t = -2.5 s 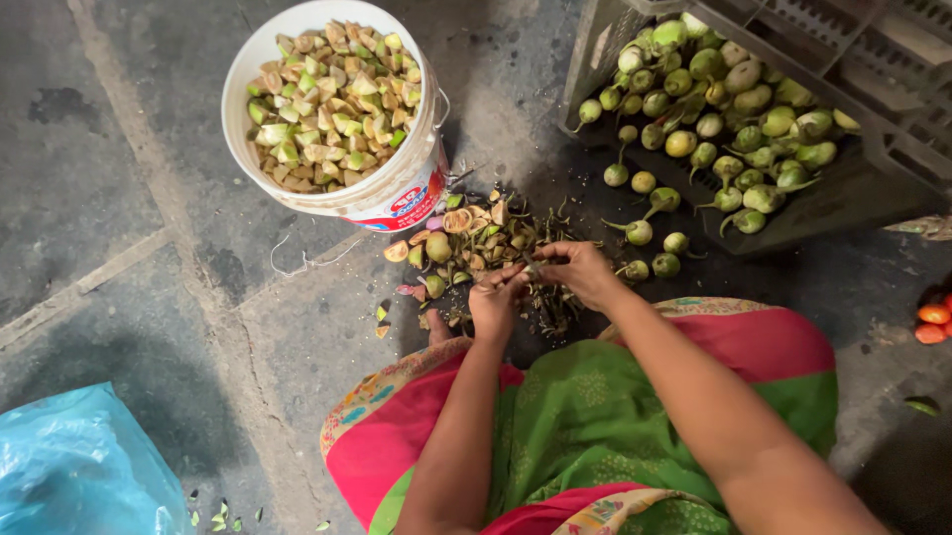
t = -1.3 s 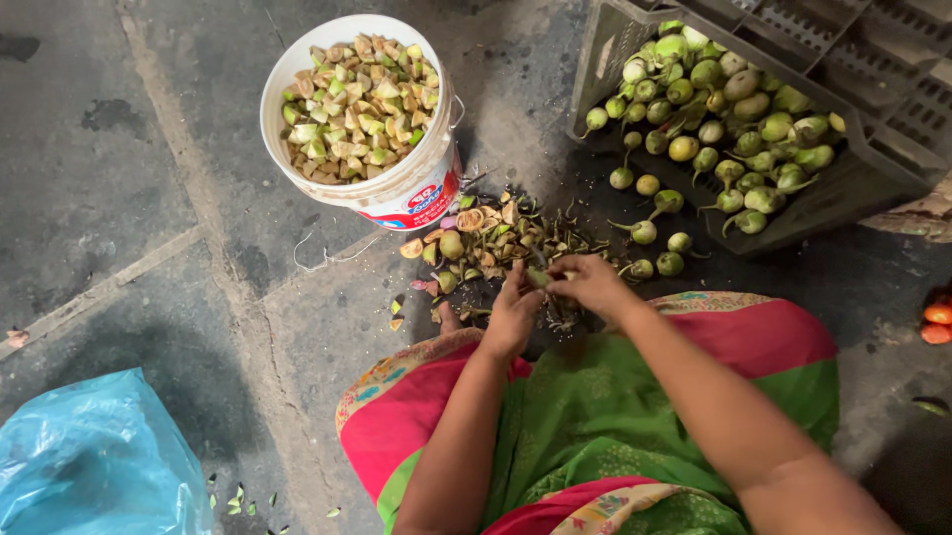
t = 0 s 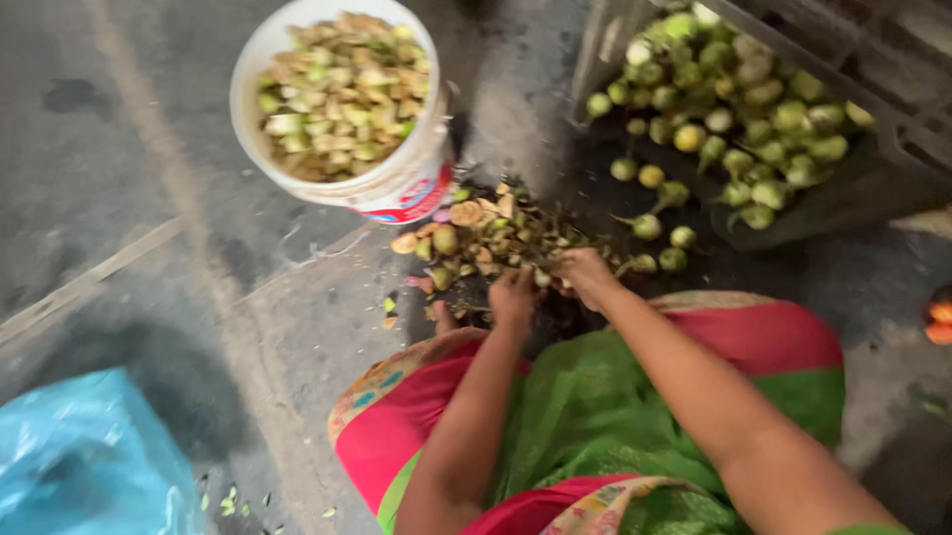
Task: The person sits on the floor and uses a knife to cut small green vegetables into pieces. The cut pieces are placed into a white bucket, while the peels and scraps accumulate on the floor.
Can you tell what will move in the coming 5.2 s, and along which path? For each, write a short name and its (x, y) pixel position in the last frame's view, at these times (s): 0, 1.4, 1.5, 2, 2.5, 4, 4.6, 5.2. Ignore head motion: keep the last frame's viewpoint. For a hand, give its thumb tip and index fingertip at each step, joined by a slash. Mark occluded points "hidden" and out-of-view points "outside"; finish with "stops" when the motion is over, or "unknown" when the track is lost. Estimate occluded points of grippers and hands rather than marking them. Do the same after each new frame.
small green eggplant: (541, 276) (551, 264) (549, 264) (534, 251) (536, 264) (523, 274) (528, 271) (533, 267)
left hand: (534, 267)/(537, 270) (548, 257)/(547, 249) (545, 253)/(545, 246) (525, 256)/(524, 244) (529, 266)/(529, 257) (568, 282)/(565, 271) (539, 265)/(523, 254) (529, 268)/(528, 250)
right hand: (548, 266)/(549, 270) (565, 255)/(559, 247) (560, 253)/(555, 245) (547, 246)/(544, 231) (546, 257)/(539, 246) (590, 286)/(592, 277) unknown

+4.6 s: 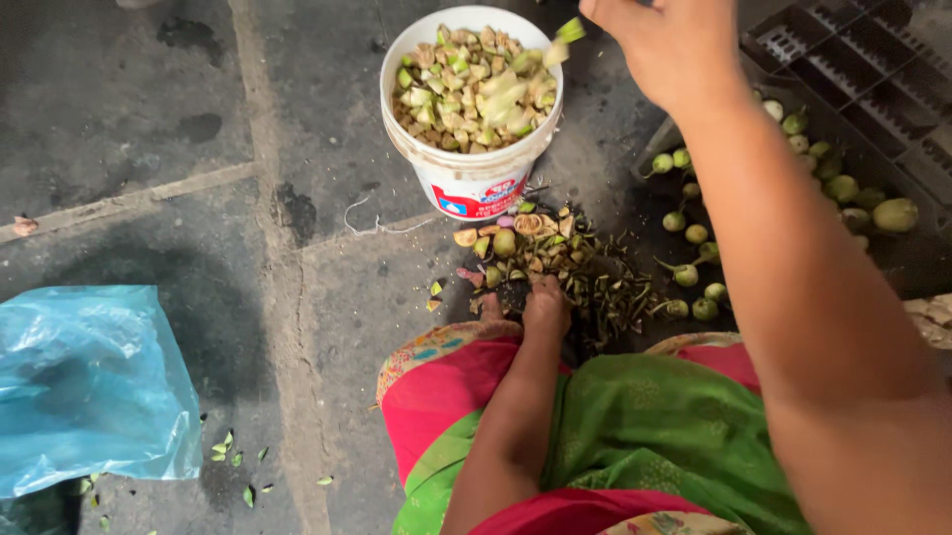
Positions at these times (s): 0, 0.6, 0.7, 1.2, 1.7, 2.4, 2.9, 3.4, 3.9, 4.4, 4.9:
small green eggplant: (563, 294) (575, 288) (567, 287) (601, 302) (625, 324) (619, 311) (601, 299) (584, 289) (569, 279) (545, 282) (547, 294)
left hand: (567, 296)/(554, 282) (573, 287)/(572, 272) (567, 285)/(568, 269) (607, 309)/(596, 288) (626, 332)/(616, 316) (621, 313)/(612, 296) (629, 312)/(619, 288) (609, 279)/(598, 267) (573, 275)/(567, 261) (553, 274)/(547, 251) (554, 282)/(550, 261)

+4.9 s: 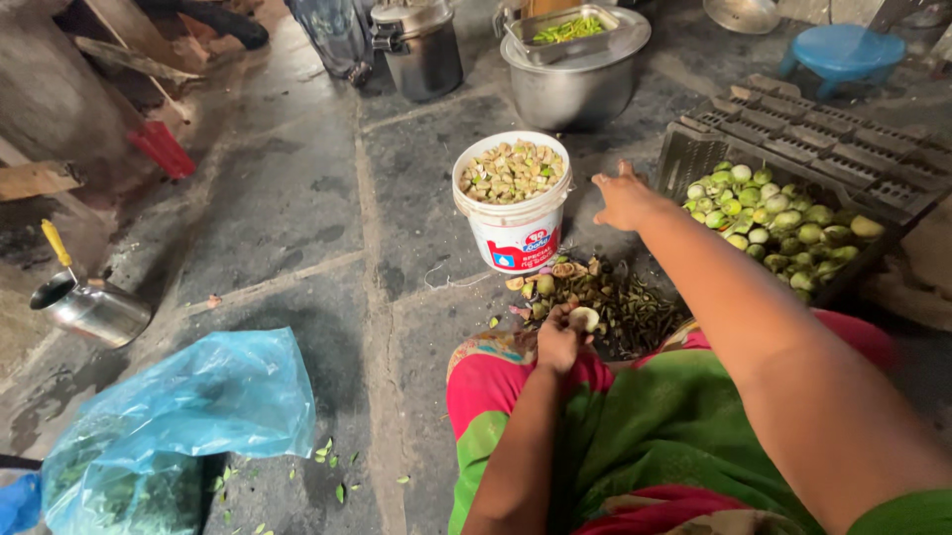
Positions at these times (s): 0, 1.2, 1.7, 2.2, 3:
small green eggplant: (583, 318) (593, 328) (613, 333) (610, 333) (617, 337)
left hand: (587, 305)/(582, 292) (599, 326)/(591, 320) (617, 332)/(615, 325) (609, 346)/(607, 333) (618, 347)/(613, 337)
right hand: (585, 223)/(584, 170) (629, 320)/(625, 296) (619, 336)/(619, 323) (622, 338)/(621, 323) (630, 341)/(622, 329)

